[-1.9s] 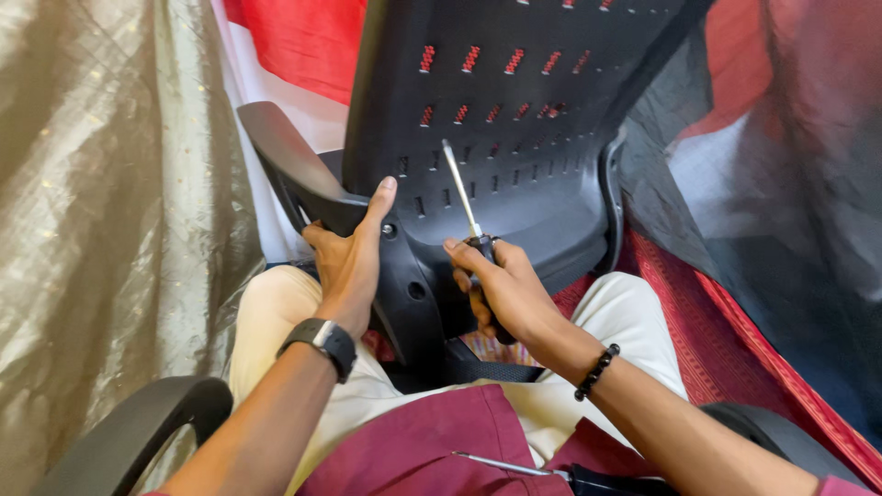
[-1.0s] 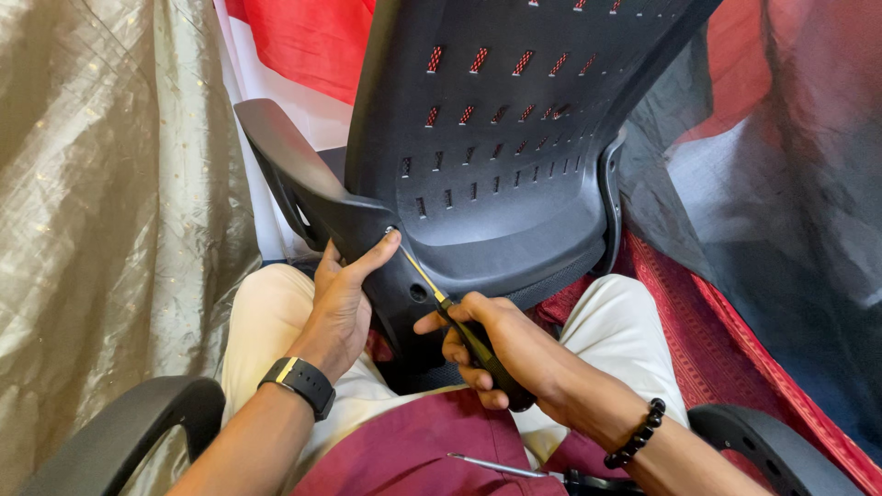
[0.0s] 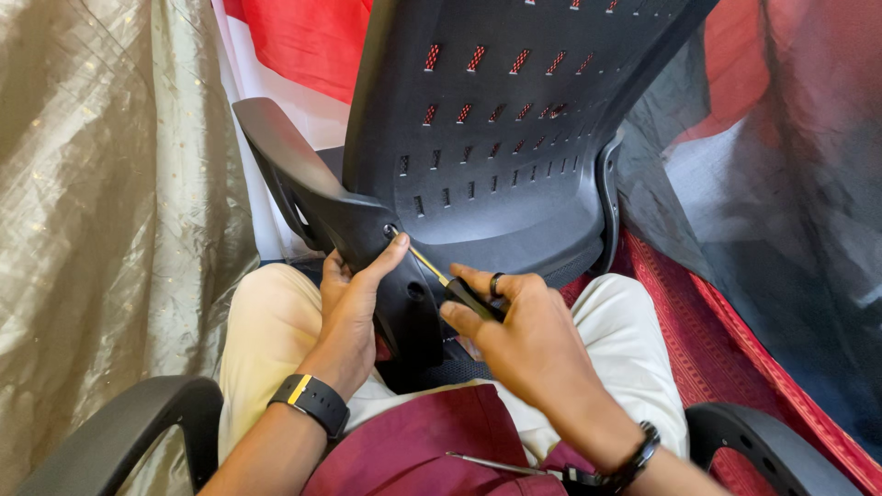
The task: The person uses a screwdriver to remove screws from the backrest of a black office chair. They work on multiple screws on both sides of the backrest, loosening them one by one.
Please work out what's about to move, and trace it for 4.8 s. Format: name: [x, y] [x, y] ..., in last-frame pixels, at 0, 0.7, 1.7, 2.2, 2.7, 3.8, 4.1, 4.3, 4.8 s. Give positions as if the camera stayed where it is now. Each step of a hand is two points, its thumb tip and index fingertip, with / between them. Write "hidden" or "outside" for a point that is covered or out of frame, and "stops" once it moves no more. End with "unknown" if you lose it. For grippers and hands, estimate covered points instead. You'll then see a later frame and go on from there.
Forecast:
black-handled flathead screwdriver: [458, 291] [449, 296] [448, 295] [443, 297] [448, 297] [442, 298] [439, 299] [446, 295] [458, 291]
left hand: [402, 239]/[368, 236] [410, 236]/[409, 260] [397, 236]/[412, 251] [391, 238]/[419, 247] [397, 239]/[421, 251] [400, 241]/[423, 251] [395, 242]/[429, 251] [395, 239]/[432, 247] [412, 240]/[420, 250]
right hand: [449, 309]/[458, 276] [449, 314]/[475, 306] [457, 306]/[428, 283] [457, 303]/[432, 296] [462, 305]/[439, 296] [456, 309]/[438, 308] [448, 307]/[438, 309] [474, 299]/[436, 286] [467, 332]/[469, 272]

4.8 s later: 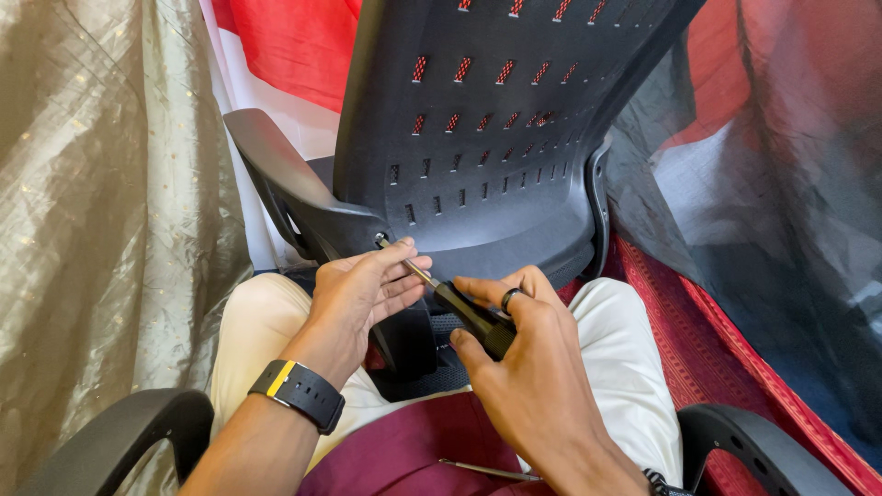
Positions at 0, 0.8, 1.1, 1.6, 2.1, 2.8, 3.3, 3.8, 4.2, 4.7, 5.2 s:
black-handled flathead screwdriver: [449, 295] [490, 265] [433, 217] [495, 339] [473, 357] [457, 350] [452, 350] [446, 345] stops
left hand: [405, 245]/[413, 255] [356, 189]/[300, 229] [355, 177]/[342, 223] [363, 245]/[366, 256] [356, 229]/[370, 280] [356, 232]/[376, 268] [355, 233]/[369, 263] [349, 232]/[358, 249] [353, 235]/[346, 245] stops
right hand: [459, 335]/[460, 276] [508, 271]/[475, 303] [386, 248]/[420, 243] [506, 330]/[496, 377] [485, 347]/[490, 395] [465, 346]/[467, 385] [450, 344]/[462, 392] [448, 350]/[447, 353] [465, 327]/[438, 354] [459, 344]/[474, 348] [466, 346]/[469, 339]

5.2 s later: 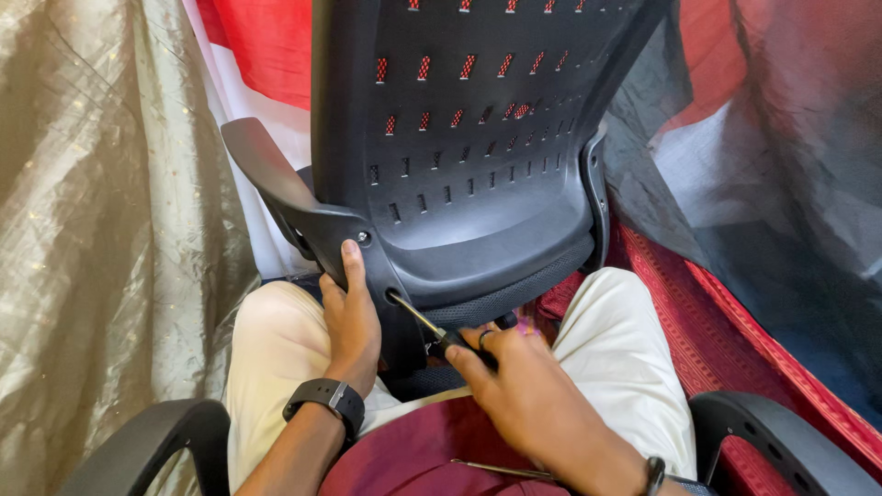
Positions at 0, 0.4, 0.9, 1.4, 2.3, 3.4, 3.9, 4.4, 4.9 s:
black-handled flathead screwdriver: [452, 342] [454, 344] [459, 342] [451, 345] [456, 332] [451, 346] [453, 340] [466, 344] [465, 278]
left hand: [348, 245]/[349, 258] [351, 247]/[352, 257] [351, 248]/[353, 257] [351, 251]/[349, 256] [351, 230]/[345, 257] [347, 240]/[351, 260] [343, 241]/[346, 263] [333, 204]/[243, 224] [330, 174]/[305, 177]
right hand: [465, 345]/[470, 339] [473, 335]/[450, 346] [463, 352]/[460, 312] [451, 363]/[443, 365] [473, 356]/[445, 341] [468, 339]/[449, 367] [450, 358]/[459, 332] [466, 358]/[468, 325] [440, 311]/[474, 319]

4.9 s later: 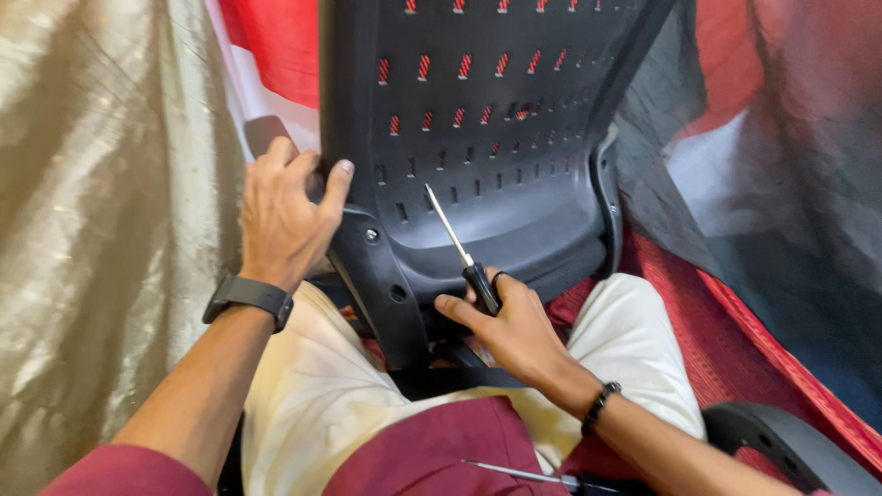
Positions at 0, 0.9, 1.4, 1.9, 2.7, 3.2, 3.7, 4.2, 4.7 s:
black-handled flathead screwdriver: [474, 274] [552, 289] [472, 308] [439, 297] [437, 296] [457, 297] [478, 233] [435, 215] [415, 213]
left hand: [345, 169]/[320, 173] [408, 256]/[345, 234] [404, 259]/[345, 251] [374, 236]/[326, 221] [377, 242]/[329, 228] [378, 254]/[349, 232] [398, 246]/[381, 244] [365, 163]/[331, 160] [362, 166]/[344, 132]
right hand: [449, 306]/[482, 315] [523, 285]/[532, 313] [486, 303]/[465, 328] [459, 295]/[420, 313] [456, 292]/[424, 310] [473, 288]/[444, 309] [488, 234]/[489, 234] [380, 250]/[404, 229] [362, 263]/[375, 231]

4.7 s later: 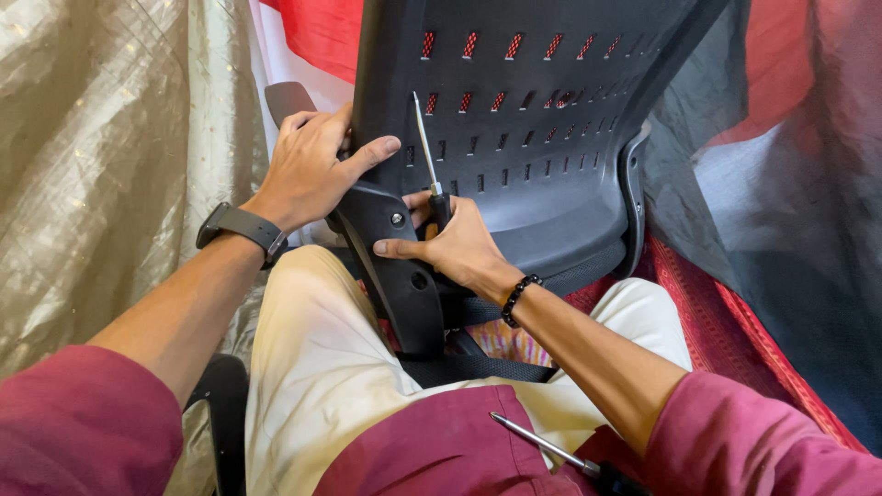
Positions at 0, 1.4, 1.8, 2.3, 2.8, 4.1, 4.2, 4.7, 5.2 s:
black-handled flathead screwdriver: [440, 203] [437, 198] [441, 208] [439, 209] [440, 214] [430, 223] [451, 237] [525, 344] [632, 427]
left hand: [391, 148]/[373, 112] [393, 144]/[375, 125] [392, 146]/[374, 129] [392, 148]/[375, 133] [391, 150]/[374, 137] [397, 153]/[365, 149] [398, 156]/[366, 146] [417, 240]/[350, 200] [507, 268]/[497, 262]
right hand: [382, 250]/[396, 218] [376, 234]/[390, 222] [380, 240]/[404, 209] [383, 246]/[399, 217] [380, 238]/[398, 214] [391, 237]/[407, 237] [423, 259]/[434, 257] [508, 372]/[500, 361] [592, 462]/[584, 448]

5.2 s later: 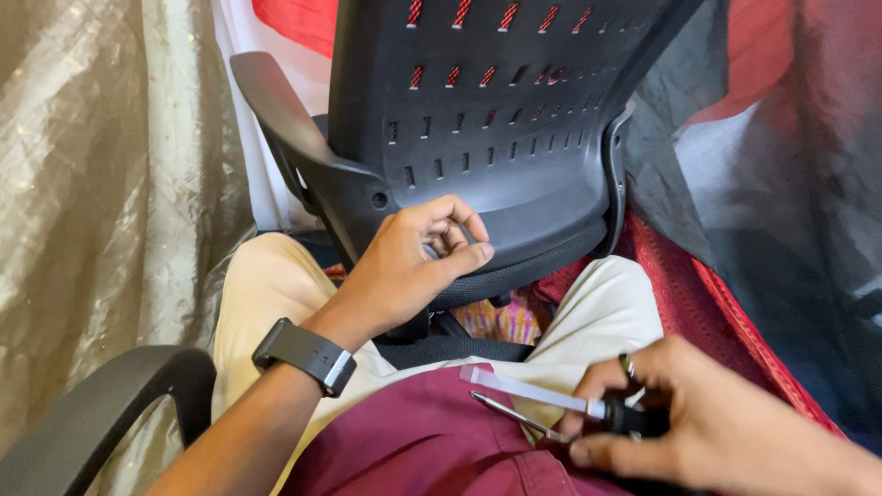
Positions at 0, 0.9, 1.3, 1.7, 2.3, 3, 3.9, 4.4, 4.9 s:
black-handled flathead screwdriver: [615, 415] [546, 378] [543, 376] [554, 330] [501, 314] [469, 314] [453, 320] [457, 321] [452, 314]
left hand: [489, 254]/[479, 247] [454, 310]/[462, 311] [460, 316]/[468, 318] [430, 243]/[434, 247] [352, 229]/[344, 225] [376, 208]/[346, 229] [370, 210]/[358, 225] stops
right hand: [574, 451]/[566, 437] [522, 406]/[524, 388] [519, 403]/[519, 385] [533, 354]/[526, 346] [510, 326]/[481, 320] [467, 307]/[474, 334] [470, 310]/[421, 318] [470, 313]/[429, 320] [468, 304]/[426, 313]

